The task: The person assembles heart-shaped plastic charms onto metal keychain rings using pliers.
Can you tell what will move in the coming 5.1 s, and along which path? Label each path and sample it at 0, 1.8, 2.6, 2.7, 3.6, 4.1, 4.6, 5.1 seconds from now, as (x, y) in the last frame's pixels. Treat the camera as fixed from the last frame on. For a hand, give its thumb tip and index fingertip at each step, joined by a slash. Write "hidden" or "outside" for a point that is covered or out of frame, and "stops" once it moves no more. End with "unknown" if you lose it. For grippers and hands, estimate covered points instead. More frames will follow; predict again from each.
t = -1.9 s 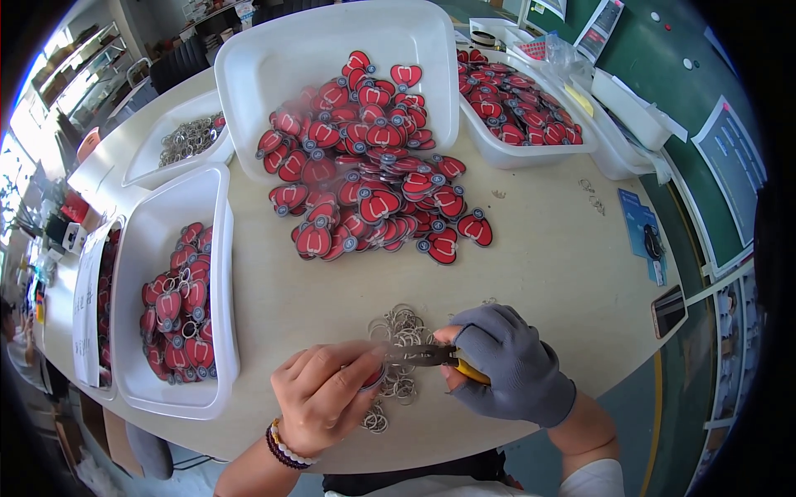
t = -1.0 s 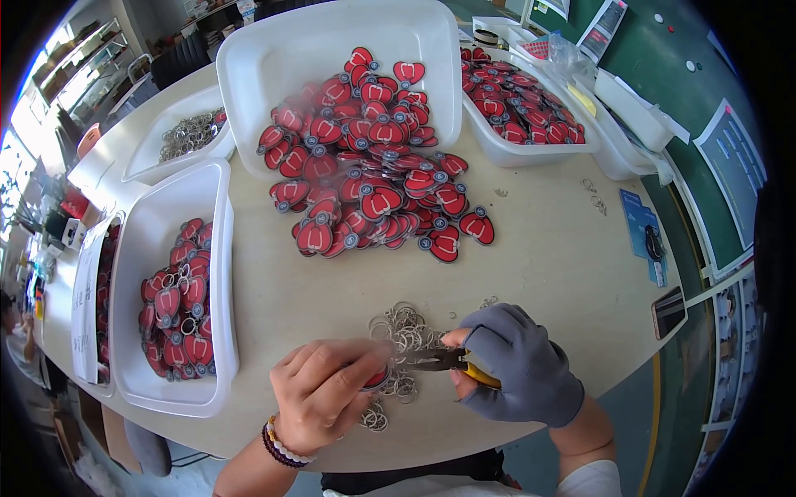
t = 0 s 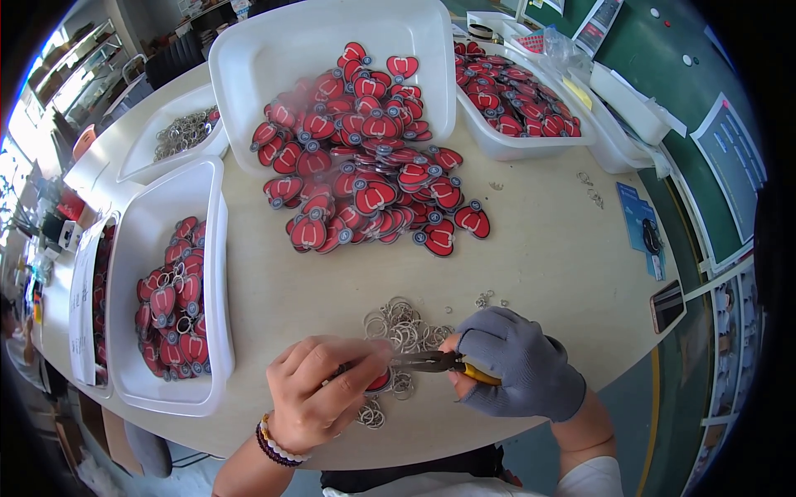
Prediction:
yellow-handled pliers: (453, 363) (495, 292) (507, 267) (507, 268) (520, 283) (503, 320) (467, 301) (442, 328)
red heart charm: (438, 237) (438, 237) (439, 242) (440, 246) (468, 303) (442, 362) (394, 338) (320, 317)
left hand: (358, 387)/(383, 354) (386, 290)/(385, 254) (432, 257)/(442, 225) (434, 260)/(443, 223) (475, 319)/(472, 309) (449, 371)/(455, 353) (408, 343)/(408, 326) (324, 299)/(336, 310)
right hand: (455, 381)/(449, 349) (505, 302)/(511, 289) (510, 280)/(517, 269) (511, 281)/(517, 269) (495, 315)/(497, 302) (472, 353)/(477, 340) (436, 328)/(446, 313) (440, 337)/(443, 320)

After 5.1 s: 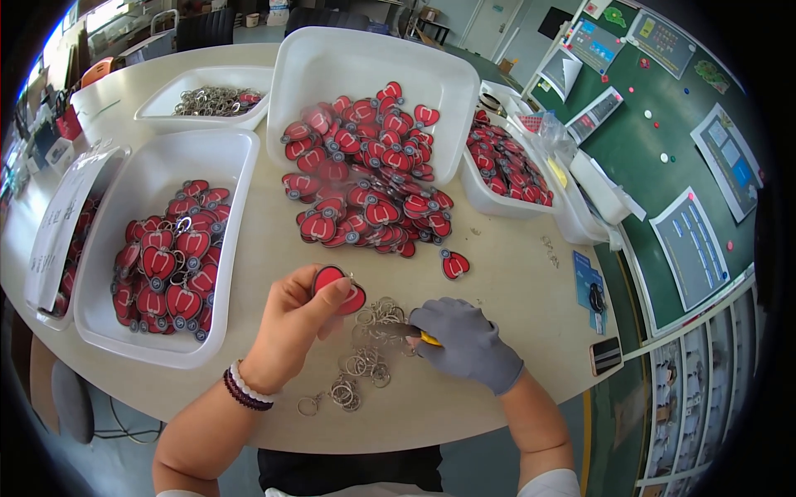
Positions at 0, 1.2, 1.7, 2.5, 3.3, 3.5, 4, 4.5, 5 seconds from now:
yellow-handled pliers: (417, 333) (471, 316) (431, 350) (413, 351) (446, 331) (445, 329) (507, 283) (461, 292) (452, 289)
red heart charm: (338, 290) (376, 351) (386, 360) (359, 352) (363, 349) (367, 353) hidden hidden hidden
metal key ring with chain: hidden (430, 339) (402, 346) hidden hidden hidden hidden hidden hidden
left hand: (343, 276)/(347, 290) (386, 358)/(394, 344) (380, 370)/(392, 348) (358, 361)/(370, 337) (362, 353)/(374, 331) (364, 353)/(375, 336) (148, 244)/(130, 210) (438, 275)/(460, 257) (431, 276)/(453, 253)
right hand: (414, 340)/(419, 326) (444, 337)/(444, 330) (406, 358)/(414, 337) (412, 365)/(401, 313) (442, 346)/(434, 320) (444, 344)/(442, 314) (503, 291)/(507, 287) (468, 299)/(468, 295) (465, 296)/(463, 295)

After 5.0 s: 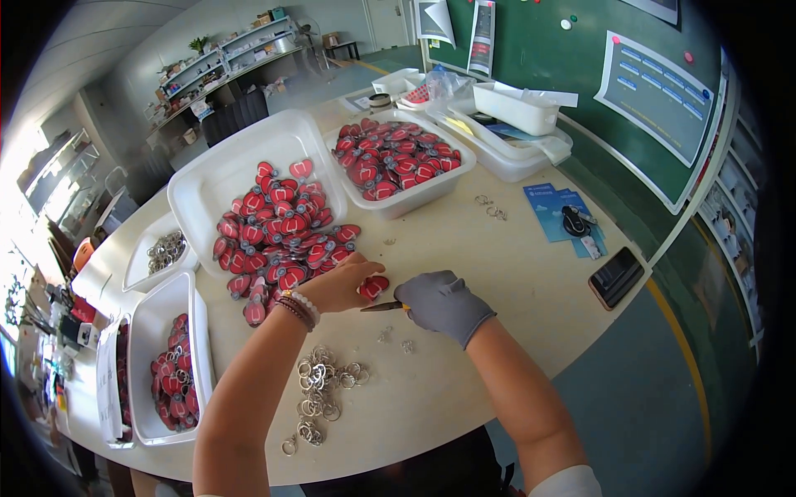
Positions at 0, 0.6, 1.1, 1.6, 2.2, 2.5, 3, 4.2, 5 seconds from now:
yellow-handled pliers: (398, 304) (420, 280) (378, 302) (354, 351) (353, 373) (363, 389) (359, 337) (349, 377) (340, 378)
red heart charm: (373, 287) (375, 279) (348, 338) (331, 380) (289, 368) (292, 362) hidden hidden (286, 393)
left hand: (370, 304)/(383, 272) (373, 298)/(376, 269) (349, 331)/(352, 333) (334, 395)/(328, 377) (296, 370)/(295, 357) (297, 368)/(293, 359) (332, 390)/(329, 383) (328, 397)/(323, 381) (295, 386)/(285, 369)
right hand: (412, 304)/(413, 304) (418, 293)/(420, 290) (368, 324)/(372, 326) (340, 376)/(348, 376) (345, 381)/(346, 368) (376, 385)/(363, 374) (341, 362)/(343, 357) (339, 385)/(338, 366) (354, 389)/(316, 351)

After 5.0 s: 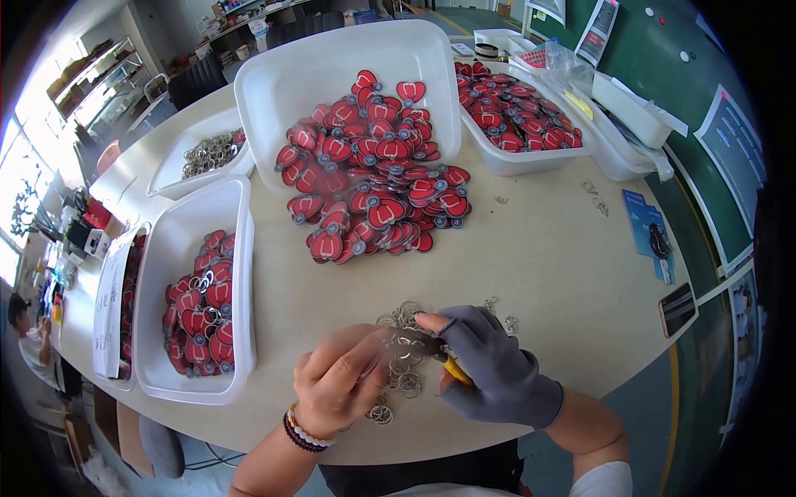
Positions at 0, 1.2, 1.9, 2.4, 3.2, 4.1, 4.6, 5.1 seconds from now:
yellow-handled pliers: (443, 353) (487, 284) (488, 279) (476, 317) (477, 319) (453, 345) (508, 300) (506, 299)
red heart charm: (326, 245) (326, 245) (330, 231) (421, 336) (423, 344) (354, 310) (417, 343) hidden
left hand: (381, 356)/(381, 335) (304, 288)/(296, 242) (347, 266)/(351, 249) (417, 335)/(428, 327) (418, 352)/(414, 336) (370, 307)/(371, 296) (425, 352)/(426, 337) (434, 364)/(437, 351)
right hand: (450, 367)/(424, 316) (495, 296)/(499, 286) (487, 296)/(496, 285) (453, 345)/(459, 342) (452, 347)/(456, 342) (458, 352)/(462, 334) (478, 325)/(480, 320) (476, 327)/(477, 318)

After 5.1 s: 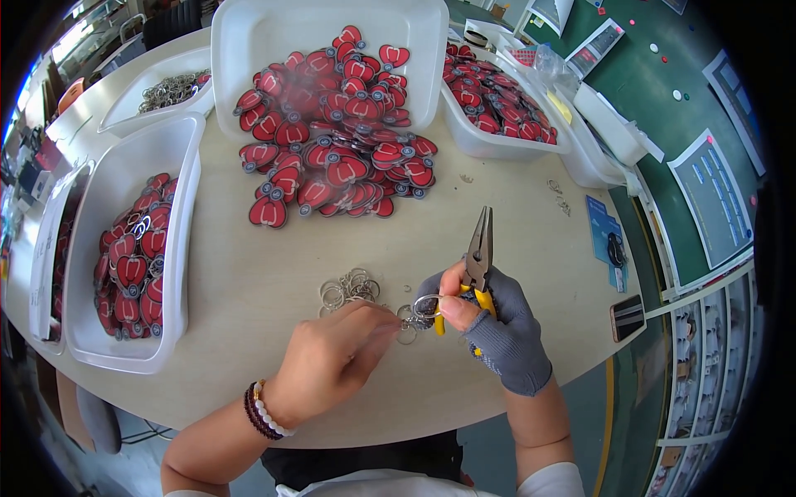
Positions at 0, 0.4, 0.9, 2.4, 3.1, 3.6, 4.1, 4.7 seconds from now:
yellow-handled pliers: (475, 277) (477, 282) (430, 323) (471, 259) (396, 280) (427, 275) (431, 287) (440, 296)
red heart charm: (267, 211) (267, 211) (267, 211) (267, 211) (272, 205) (358, 274) (379, 286) (386, 313)
left hand: (386, 341)/(391, 327) (375, 334)/(381, 318) (374, 345)/(389, 324) (168, 252)/(150, 214) (278, 228)/(260, 191) (340, 261)/(339, 252) (359, 287)/(351, 272) (385, 329)/(400, 300)
right hand: (440, 303)/(441, 294) (442, 306)/(446, 299) (404, 334)/(415, 309) (463, 273)/(470, 264) (404, 295)/(406, 276) (404, 292)/(413, 285) (397, 306)/(404, 301) (407, 314)/(412, 305)

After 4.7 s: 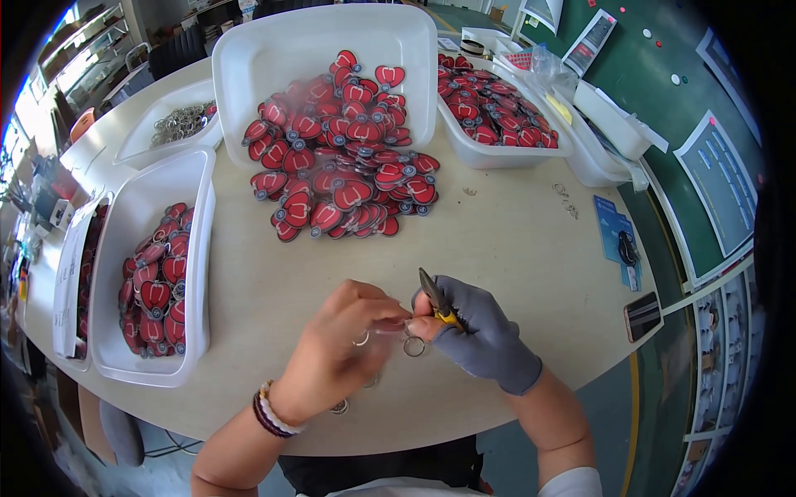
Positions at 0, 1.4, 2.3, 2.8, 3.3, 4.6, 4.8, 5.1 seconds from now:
yellow-handled pliers: (442, 308) (424, 346) (474, 298) (456, 320) (445, 322) (482, 272) (463, 284) (440, 284)
red heart charm: (387, 327) (351, 304) (399, 333) (399, 340) (392, 337) hidden hidden hidden
metal key ring with chain: hidden hidden (432, 311) (416, 328) (411, 329) hidden hidden hidden
left hand: (390, 342)/(401, 314) (364, 306)/(371, 290) (393, 344)/(404, 323) (379, 347)/(402, 321) (392, 345)/(397, 321) (298, 315)/(297, 279) (138, 252)/(117, 219) (267, 256)/(253, 199)
right hand: (410, 326)/(416, 318) (433, 353)/(435, 339) (445, 324)/(448, 313) (426, 330)/(438, 312) (415, 333)/(424, 314) (471, 283)/(483, 272) (464, 297)/(474, 287) (447, 297)/(457, 285)

